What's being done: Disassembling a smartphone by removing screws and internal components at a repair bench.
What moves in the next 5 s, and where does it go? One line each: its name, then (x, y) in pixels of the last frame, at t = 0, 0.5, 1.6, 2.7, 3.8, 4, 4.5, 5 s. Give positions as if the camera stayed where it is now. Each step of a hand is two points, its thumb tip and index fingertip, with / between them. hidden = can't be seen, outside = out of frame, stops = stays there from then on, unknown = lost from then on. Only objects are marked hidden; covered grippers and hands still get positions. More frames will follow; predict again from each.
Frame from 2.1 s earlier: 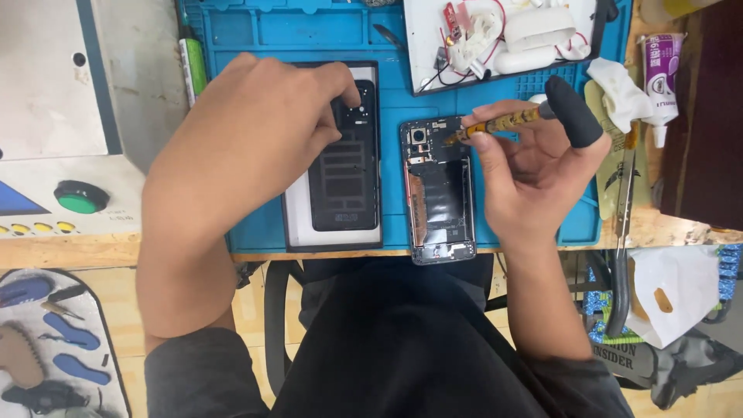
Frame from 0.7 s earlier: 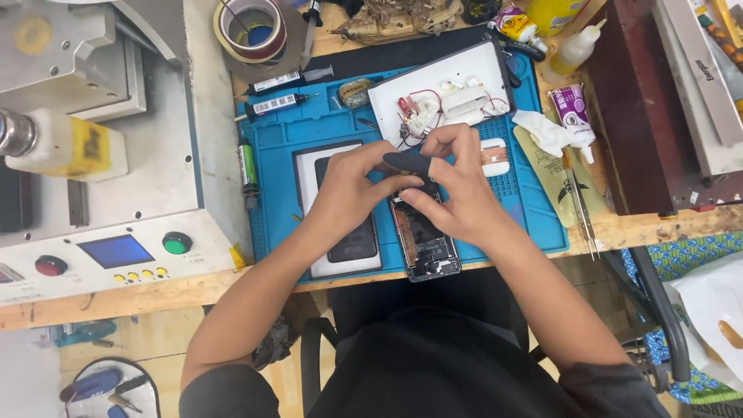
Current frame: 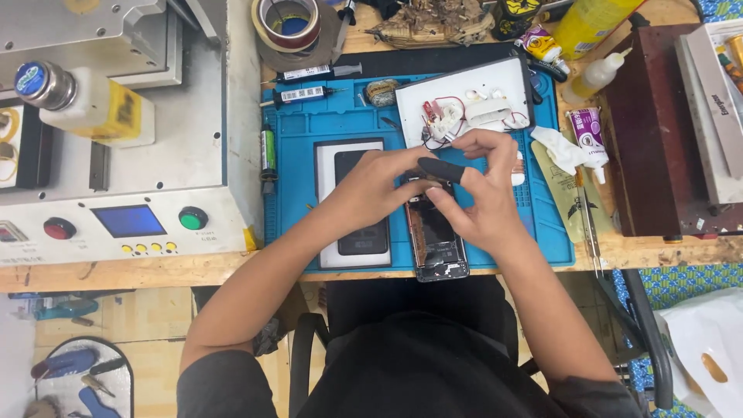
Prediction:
yellow patterned precision screwdriver: hidden hidden (433, 169) (445, 156) (425, 167) (426, 170) (441, 160) (442, 159)
left hand: (431, 189)/(437, 176) (438, 176)/(433, 160) (386, 170)/(426, 117) (370, 165)/(406, 140) (401, 178)/(426, 117) (398, 174)/(412, 107) (381, 169)/(411, 111) (381, 165)/(413, 118)
right hand: (427, 185)/(429, 168) (434, 181)/(438, 166) (434, 174)/(441, 160) (433, 171)/(461, 129) (428, 177)/(434, 151) (423, 177)/(434, 149) (435, 173)/(452, 135) (433, 173)/(456, 137)

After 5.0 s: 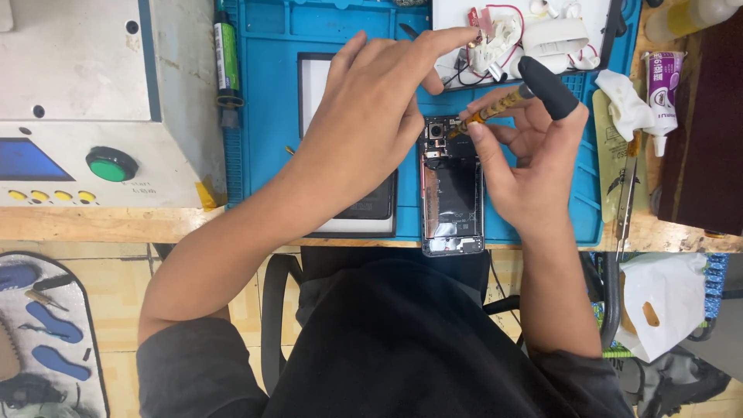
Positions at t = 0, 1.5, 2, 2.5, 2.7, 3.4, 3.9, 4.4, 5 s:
yellow patterned precision screwdriver: (493, 109) (474, 126) (521, 99) (502, 90) (489, 99) (486, 92) (487, 99) stops
left hand: (401, 106)/(471, 40) (434, 122)/(493, 44) (410, 104)/(474, 32) (396, 86)/(452, 33) (406, 102)/(467, 47) (482, 110)/(497, 81) (503, 128)/(501, 94) (495, 110)/(523, 51) (476, 86)/(493, 43)
right hand: (474, 127)/(526, 79) (467, 133)/(502, 100) (492, 107)/(581, 62) (481, 103)/(550, 55) (466, 110)/(517, 73) (498, 141)/(503, 70) (520, 143)/(511, 72) (515, 144)/(515, 80) (497, 124)/(522, 74)

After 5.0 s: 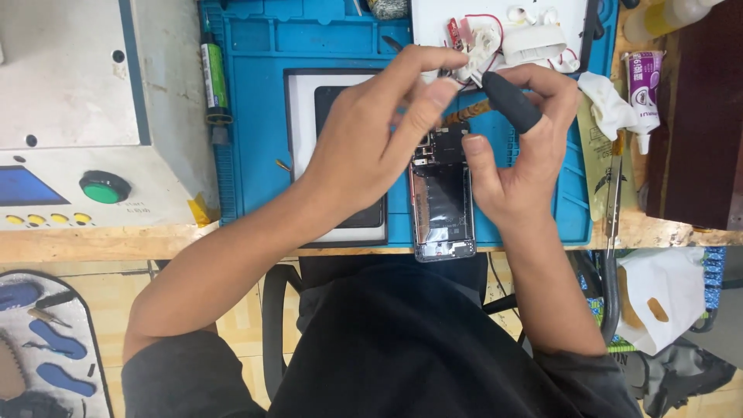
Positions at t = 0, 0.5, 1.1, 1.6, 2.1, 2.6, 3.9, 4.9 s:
yellow patterned precision screwdriver: (467, 113) (476, 108) (502, 96) (480, 102) (463, 116) (462, 116) (501, 82) (449, 122)
left hand: (452, 101)/(467, 59) (457, 103)/(468, 32) (421, 83)/(434, 23) (408, 107)/(456, 50) (418, 126)/(473, 42) (406, 112)/(464, 42) (359, 50)/(391, 8) (381, 114)/(432, 63)
right hand: (475, 136)/(497, 87) (466, 127)/(494, 85) (479, 108)/(550, 62) (464, 117)/(519, 63) (471, 130)/(489, 87) (471, 128)/(492, 89) (471, 101)/(550, 49) (421, 133)/(445, 104)

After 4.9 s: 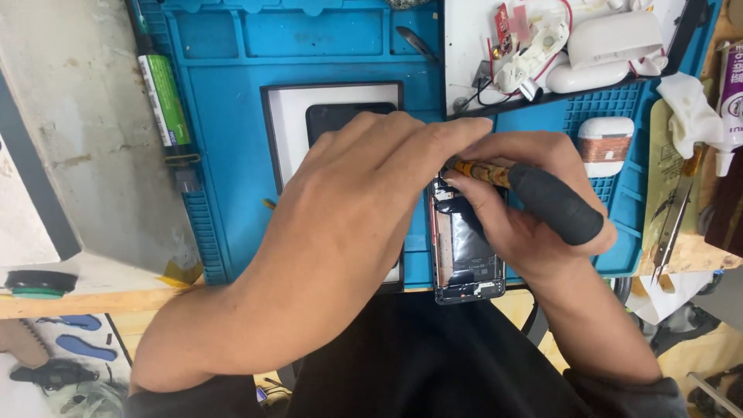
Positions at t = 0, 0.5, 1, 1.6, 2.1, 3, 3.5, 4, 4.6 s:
yellow patterned precision screwdriver: (488, 173) (497, 173) (478, 198) (496, 198) (484, 193) (477, 202) (482, 194) (537, 181) (500, 173)
left hand: (398, 181)/(478, 123) (434, 210)/(505, 185) (507, 202)/(520, 161) (506, 205)/(503, 176) (494, 219)/(485, 171) (407, 163)/(499, 112) (420, 158)/(499, 105) (409, 178)/(469, 147) (377, 185)/(407, 146)
right hand: (448, 184)/(482, 147) (513, 274)/(522, 163) (524, 286)/(508, 156) (530, 274)/(520, 177) (521, 241)/(519, 179) (479, 204)/(510, 178) (463, 194)/(510, 177) (508, 183)/(628, 150) (472, 188)/(534, 134)

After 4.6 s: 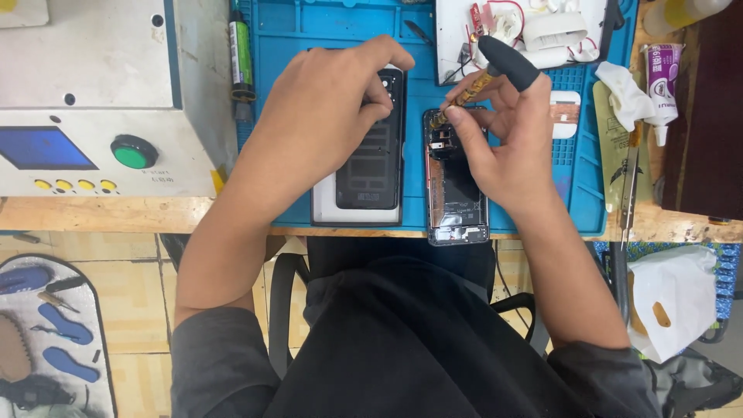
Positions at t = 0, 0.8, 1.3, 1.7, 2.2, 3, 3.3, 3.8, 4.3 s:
yellow patterned precision screwdriver: (472, 89) (464, 108) (455, 106) (458, 108) (465, 108) (461, 107) (462, 110) (468, 108) (471, 113)
left hand: (385, 104)/(407, 67) (403, 120)/(433, 70) (471, 123)/(450, 94) (485, 123)/(462, 85) (477, 130)/(491, 85) (463, 120)/(474, 98) (476, 137)/(470, 87) (465, 117)/(494, 49) (430, 86)/(477, 30)
right hand: (454, 110)/(491, 50) (437, 118)/(458, 90) (501, 146)/(463, 84) (521, 133)/(480, 87) (554, 134)/(483, 93) (515, 110)/(497, 99) (502, 111)/(496, 104) (506, 106)/(498, 92) (504, 108)/(495, 96)

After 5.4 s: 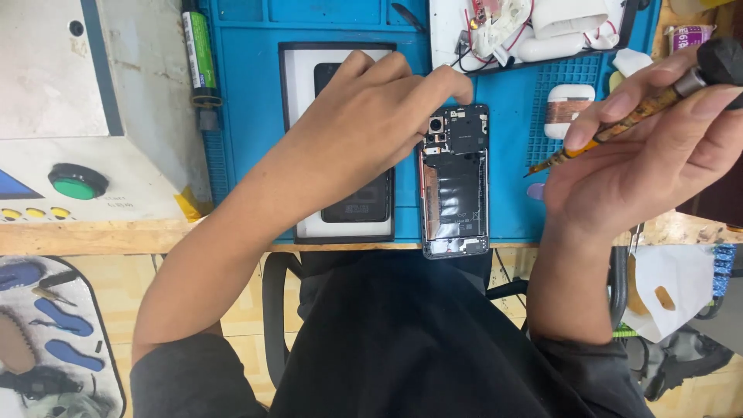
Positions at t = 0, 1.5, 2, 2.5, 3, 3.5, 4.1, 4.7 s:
yellow patterned precision screwdriver: (621, 123) (534, 167) (561, 204) stops
left hand: (401, 114)/(457, 99) (439, 205)/(450, 200) (432, 212)/(461, 205) (447, 199)/(462, 201) (448, 189)/(465, 187) (456, 183)/(473, 181) (452, 184)/(471, 186) (453, 214)/(451, 202)
right hand: (707, 111)/(692, 73) (517, 155)/(538, 167) (498, 244)/(533, 243) (497, 252)/(522, 266) (440, 284)/(477, 270) (423, 279)/(464, 249) (502, 198)/(536, 205) (504, 151)/(504, 177)

